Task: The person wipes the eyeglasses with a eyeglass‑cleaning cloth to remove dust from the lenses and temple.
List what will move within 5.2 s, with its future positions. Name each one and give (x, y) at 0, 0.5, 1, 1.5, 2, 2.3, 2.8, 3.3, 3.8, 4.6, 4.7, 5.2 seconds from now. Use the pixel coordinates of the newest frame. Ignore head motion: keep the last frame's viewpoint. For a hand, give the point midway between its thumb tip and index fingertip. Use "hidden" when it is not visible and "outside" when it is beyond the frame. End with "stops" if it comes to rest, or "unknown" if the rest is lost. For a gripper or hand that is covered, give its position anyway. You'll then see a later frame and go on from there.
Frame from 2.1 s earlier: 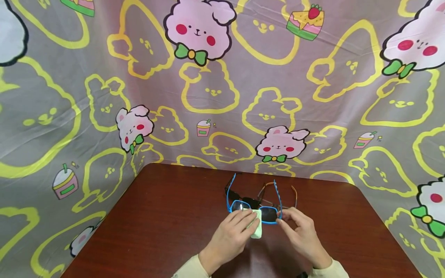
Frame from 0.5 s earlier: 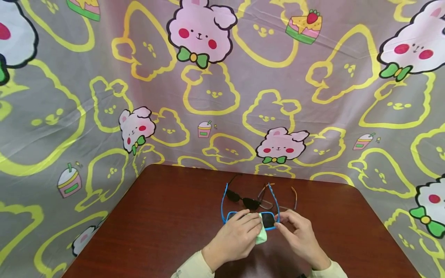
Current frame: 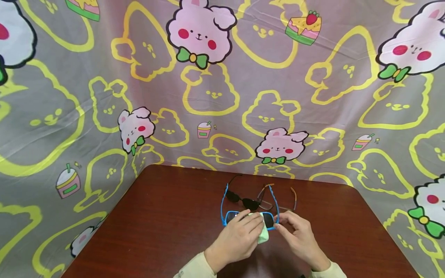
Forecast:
blue-framed sunglasses: (250, 218) (251, 217) (252, 217) (252, 217) (251, 217) (250, 218) (251, 219) (250, 220) (249, 224) (258, 231) stops
light green cleaning cloth: (262, 229) (261, 225) (263, 225) (263, 224) (264, 225) (264, 225) (265, 229) (265, 231) (264, 238) (255, 221) stops
left hand: (262, 229) (259, 227) (262, 229) (264, 230) (264, 229) (264, 231) (265, 233) (267, 235) (265, 240) (254, 225) stops

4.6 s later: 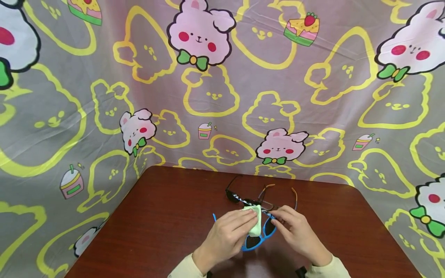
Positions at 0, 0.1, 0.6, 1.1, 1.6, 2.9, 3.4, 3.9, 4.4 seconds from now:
blue-framed sunglasses: (259, 231) (259, 231) (258, 234) (259, 237) (258, 238) (262, 249) (264, 251) stops
right hand: (270, 219) (270, 220) (268, 221) (266, 225) (265, 227) stops

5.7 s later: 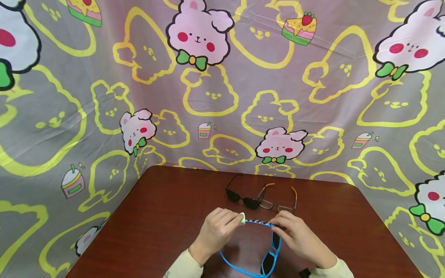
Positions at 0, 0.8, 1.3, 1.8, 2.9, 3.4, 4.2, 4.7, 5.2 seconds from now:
blue-framed sunglasses: (268, 249) (270, 250) (272, 251) (274, 248) (316, 239) (334, 227) (339, 217) (339, 213) (339, 212)
light green cleaning cloth: (242, 219) (240, 217) (238, 218) (234, 216) (227, 217) (226, 219) (226, 223) stops
left hand: (243, 218) (241, 218) (238, 217) (235, 215) (227, 218) (227, 218) (228, 223) (224, 225) (223, 224)
right hand: (270, 228) (273, 228) (275, 229) (279, 227) (332, 219) (358, 216) (361, 214) (361, 214) (364, 208)

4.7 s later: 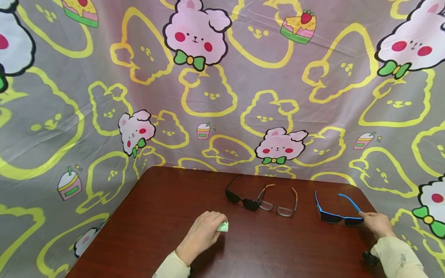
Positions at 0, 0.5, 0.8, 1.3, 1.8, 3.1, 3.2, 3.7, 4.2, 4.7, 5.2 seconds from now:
light green cleaning cloth: (223, 226) (223, 225) (224, 225) (226, 227) (222, 228) (222, 230) (222, 231) (223, 229) (224, 227) (225, 216) (228, 207)
clear eyeglasses with orange temple tips: (275, 207) (275, 207) (275, 207) (275, 207) (275, 206) (277, 203) (277, 203) (280, 210) (279, 208) (270, 214) (261, 215)
left hand: (223, 227) (222, 226) (223, 226) (224, 228) (220, 229) (222, 233) (222, 233) (222, 232) (220, 226) (223, 215) (226, 206)
right hand: (362, 216) (366, 210) (341, 201) (298, 211) (293, 211) (293, 206) (294, 206) (300, 211) (300, 209) (293, 214) (284, 216)

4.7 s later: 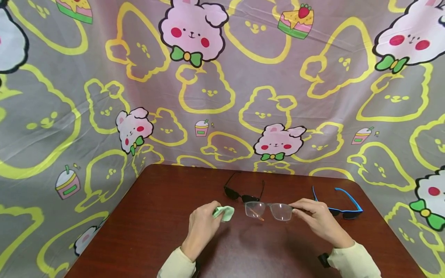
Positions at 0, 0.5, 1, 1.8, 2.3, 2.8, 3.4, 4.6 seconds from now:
light green cleaning cloth: (224, 213) (227, 204) (229, 203) (230, 200) (236, 204) (239, 206) (245, 209) (253, 216)
clear eyeglasses with orange temple tips: (268, 210) (260, 211) (256, 206) (255, 206) (256, 207) (255, 208) (253, 210) (250, 213)
left hand: (222, 211) (225, 203) (232, 204) (229, 204) (234, 209) (238, 210) (244, 214) (253, 221)
right hand: (291, 210) (283, 212) (278, 209) (278, 210) (278, 210) (278, 210) (275, 211) (272, 212)

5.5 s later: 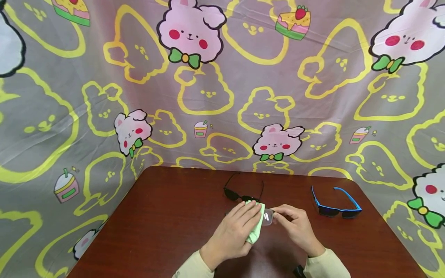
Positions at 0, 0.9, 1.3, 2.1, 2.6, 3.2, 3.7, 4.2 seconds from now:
light green cleaning cloth: (256, 221) (259, 225) (260, 229) (240, 222) (221, 201) (226, 206) (225, 206) (229, 209)
left hand: (257, 225) (262, 228) (262, 233) (246, 217) (224, 198) (227, 203) (227, 202) (225, 199)

